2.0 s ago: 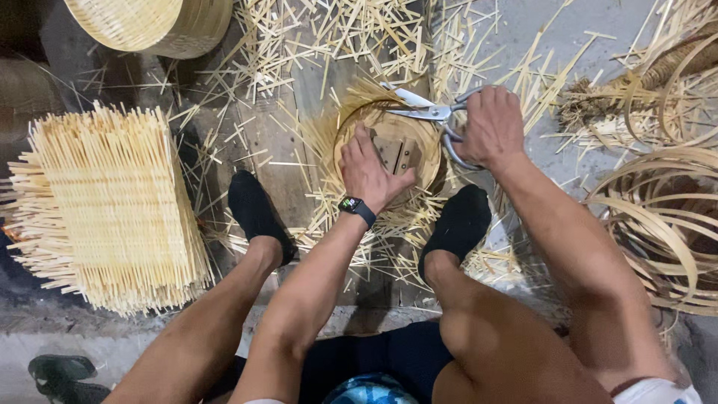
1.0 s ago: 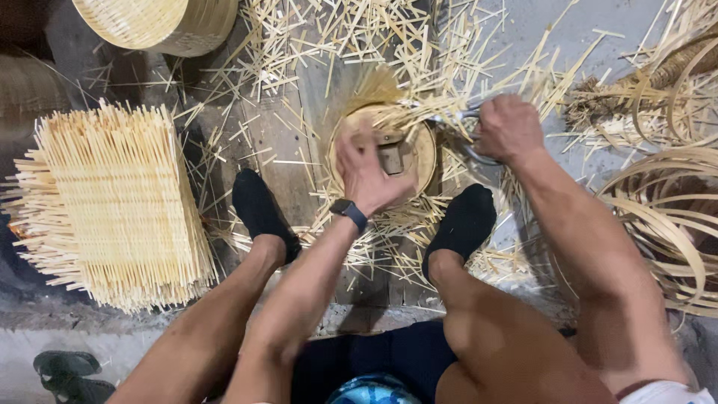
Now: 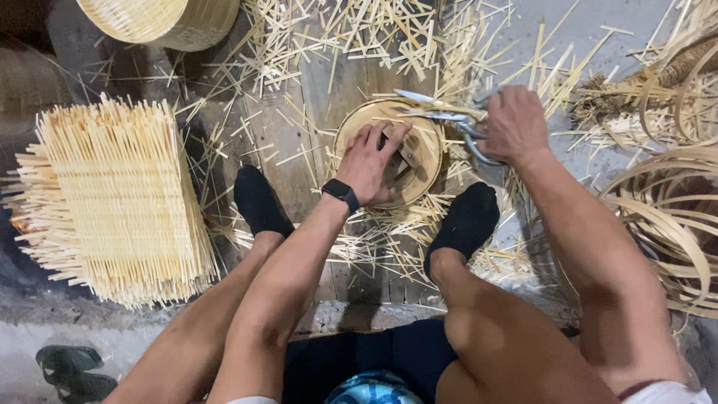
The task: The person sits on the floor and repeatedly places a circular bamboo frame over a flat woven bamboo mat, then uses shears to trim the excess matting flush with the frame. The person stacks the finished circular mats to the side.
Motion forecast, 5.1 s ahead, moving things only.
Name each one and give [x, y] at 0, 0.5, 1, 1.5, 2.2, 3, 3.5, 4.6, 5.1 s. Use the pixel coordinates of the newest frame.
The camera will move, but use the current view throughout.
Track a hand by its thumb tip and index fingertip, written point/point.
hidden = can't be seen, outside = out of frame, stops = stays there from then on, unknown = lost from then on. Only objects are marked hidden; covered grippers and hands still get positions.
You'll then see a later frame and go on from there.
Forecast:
metal shears with grey handles: [458, 114] [441, 114] [533, 75] [514, 61] stops
round wooden mold with block handle: [388, 150] [390, 152] [391, 157] [396, 171] [392, 171] [388, 135] [415, 131] [519, 122] [520, 114]
round woven bamboo tray: [388, 150] [390, 152] [391, 157] [397, 168] [392, 170] [387, 135] [398, 120] [357, 87] outside
left hand: [389, 193]/[407, 123] [419, 178]/[405, 126] [403, 156]/[392, 113] [406, 121]/[402, 110] [351, 159]/[347, 155] [367, 174]/[372, 173] [382, 146]/[374, 117] [360, 153]/[374, 133] [164, 27]/outside
right hand: [477, 136]/[500, 109] [462, 134]/[484, 109] [517, 112]/[566, 89] [438, 156]/[442, 159] [439, 164]/[444, 168] [426, 165]/[430, 172] [411, 144]/[415, 124] [498, 133]/[550, 97] [501, 133]/[555, 92]

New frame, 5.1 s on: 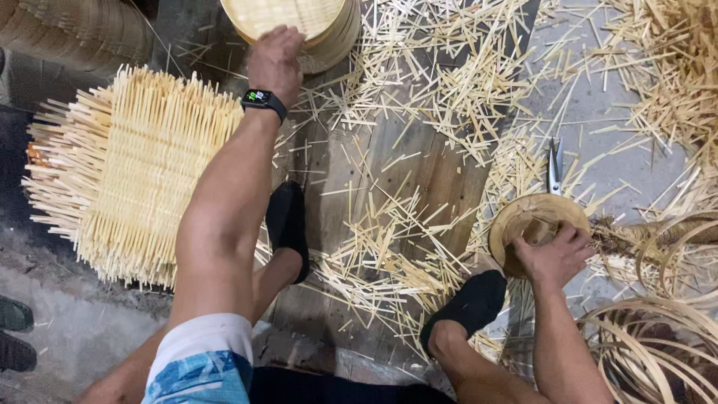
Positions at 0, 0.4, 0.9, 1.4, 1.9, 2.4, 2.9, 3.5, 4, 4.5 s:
round wooden mold with block handle: [540, 233] [541, 234] [538, 234] [436, 206] [445, 197] [424, 196] hidden hidden hidden hidden
woven bamboo mat: [163, 174] [163, 174] [163, 174] [163, 174] [179, 171] [93, 130] [425, 198] [440, 200] [446, 189] [437, 201]
circular bamboo hoop: hidden hidden hidden hidden hidden hidden [696, 261] [696, 261] [696, 261] outside
left hand: [288, 56]/[301, 35] [291, 61]/[305, 41] [296, 63]/[305, 31] [443, 192]/[431, 170] [243, 181]/[195, 159] [94, 160]/[59, 142] [406, 255]/[435, 244] [379, 190]/[373, 183] [377, 182]/[369, 171] [384, 166]/[358, 127]
right hand: [516, 243]/[566, 226] [519, 241]/[569, 224] [528, 236]/[576, 221] [501, 200]/[464, 187] [491, 212]/[476, 219] [498, 216]/[481, 217] [503, 220]/[493, 210] [485, 229]/[488, 215] [607, 232]/[619, 233] [668, 239]/[668, 231]

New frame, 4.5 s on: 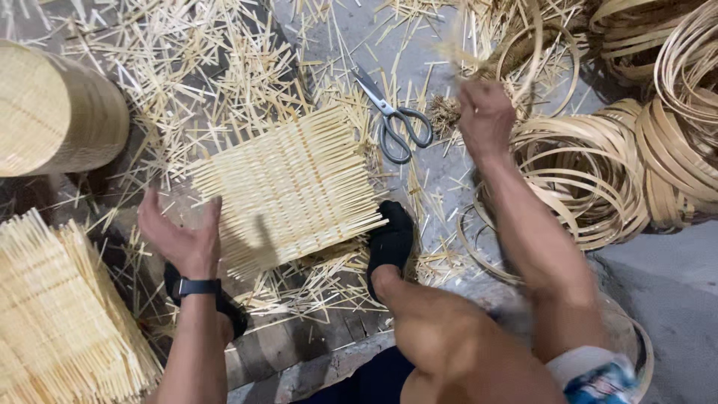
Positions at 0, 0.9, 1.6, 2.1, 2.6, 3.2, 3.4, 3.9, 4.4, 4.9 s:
circular bamboo hoop: [499, 50] [297, 224] [287, 217] [285, 189] [289, 193] [291, 194] [292, 190] [292, 199] [295, 193] [301, 197]
left hand: [213, 202]/[152, 191] [177, 220]/[191, 244] [196, 202]/[192, 223] [232, 207]/[218, 189] [238, 215]/[229, 209] [239, 216]/[231, 212] [238, 215]/[231, 210] [238, 220]/[230, 216] [259, 156]/[256, 147] [266, 156]/[267, 151]
right hand: [459, 96]/[455, 91] [315, 159]/[334, 184] [321, 166]/[330, 183] [331, 175]/[329, 159] [331, 175]/[330, 164] [335, 172]/[336, 163] [336, 172]/[338, 163] [337, 181]/[339, 171] [289, 263]/[269, 220] [289, 257]/[270, 225]

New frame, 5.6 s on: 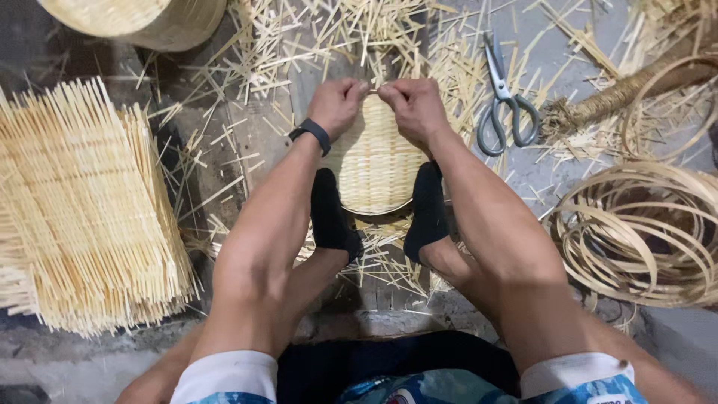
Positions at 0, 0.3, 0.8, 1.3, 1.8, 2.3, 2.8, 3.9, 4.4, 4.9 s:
metal shears with grey handles: [501, 92] [501, 92] [501, 92] [501, 92] [501, 92] [485, 95] [491, 155] [432, 149] [441, 139] [443, 135]
round wooden mold with block handle: hidden hidden hidden hidden [392, 144] [349, 139] [353, 142] [368, 156] [377, 161] [380, 165]
woven bamboo mat: [374, 154] [373, 152] [376, 157] [375, 154] [393, 132] [355, 144] [356, 145] [369, 160] [375, 164] [377, 165]
circular bamboo hoop: [374, 154] [372, 152] [376, 157] [375, 154] [393, 131] [350, 144] [353, 142] [368, 156] [377, 161] [380, 165]
left hand: [364, 85]/[360, 96] [363, 84]/[354, 100] [320, 79]/[311, 66] [326, 118]/[322, 127] [376, 118]/[385, 111] [331, 214]/[344, 197] [377, 162]/[321, 115] [402, 165]/[367, 120] [395, 192]/[390, 135] [382, 204]/[405, 149]
right hand: [382, 92]/[382, 93] [399, 93]/[404, 110] [337, 76]/[335, 92] [333, 90]/[347, 96] [579, 152]/[584, 146] [479, 141]/[501, 122] [471, 176]/[484, 185] [441, 171]/[465, 161] [452, 158]/[469, 147] [456, 152]/[476, 142]

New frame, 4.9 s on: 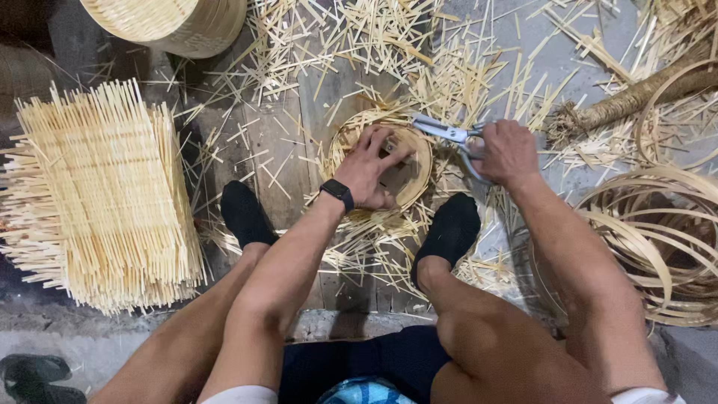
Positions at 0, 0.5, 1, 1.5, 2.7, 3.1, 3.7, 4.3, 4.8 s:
metal shears with grey handles: [455, 135] [449, 130] [443, 123] [440, 124] [454, 131] [451, 129] [447, 125] [517, 117] [502, 175]
left hand: [388, 202]/[412, 148] [413, 165]/[360, 126] [405, 188]/[405, 144] [400, 186]/[365, 128] [396, 202]/[400, 138] [413, 168]/[377, 131] [398, 200]/[403, 147] [391, 211]/[411, 159] [391, 202]/[412, 157]
right hand: [470, 151]/[493, 142] [460, 156]/[485, 134] [466, 143]/[477, 125] [463, 144]/[474, 128] [463, 146]/[476, 135] [466, 145]/[484, 137] [467, 145]/[471, 145] [510, 119]/[512, 130] [507, 180]/[519, 177]

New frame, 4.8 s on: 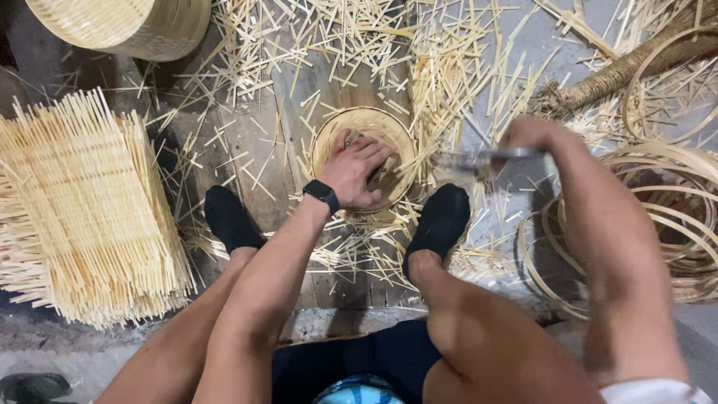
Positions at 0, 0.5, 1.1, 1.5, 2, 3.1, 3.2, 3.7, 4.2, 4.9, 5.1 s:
metal shears with grey handles: [485, 158] [500, 86] [481, 78] stops
round wooden mold with block handle: [363, 159] [369, 163] [376, 170] [374, 171] [373, 147] [439, 139] [464, 118] [478, 126] [481, 124] [474, 115] [411, 122]
woven bamboo mat: [363, 159] [369, 162] [376, 168] [374, 171] [372, 147] [334, 141] [336, 140] [320, 128] [90, 2] stops
circular bamboo hoop: [363, 159] [369, 162] [376, 168] [374, 171] [372, 147] [334, 141] [336, 140] [320, 128] [90, 2] stops
left hand: [376, 195]/[392, 147] [358, 116]/[348, 105] [380, 113]/[373, 105] [332, 163]/[327, 162] [353, 189]/[354, 193] [279, 116]/[293, 138] [276, 112]/[287, 138] [363, 163]/[364, 141] [127, 36]/[137, 26] [173, 53]/[147, 18] [337, 117]/[334, 113]
right hand: [496, 161]/[510, 157] [490, 127]/[517, 107] [421, 153]/[423, 157] [421, 171]/[420, 170] [415, 172]/[414, 175] [460, 156]/[457, 131] [466, 137]/[479, 132] [471, 142]/[501, 108] [472, 140]/[506, 105] [465, 128]/[492, 116] [462, 115]/[432, 93]

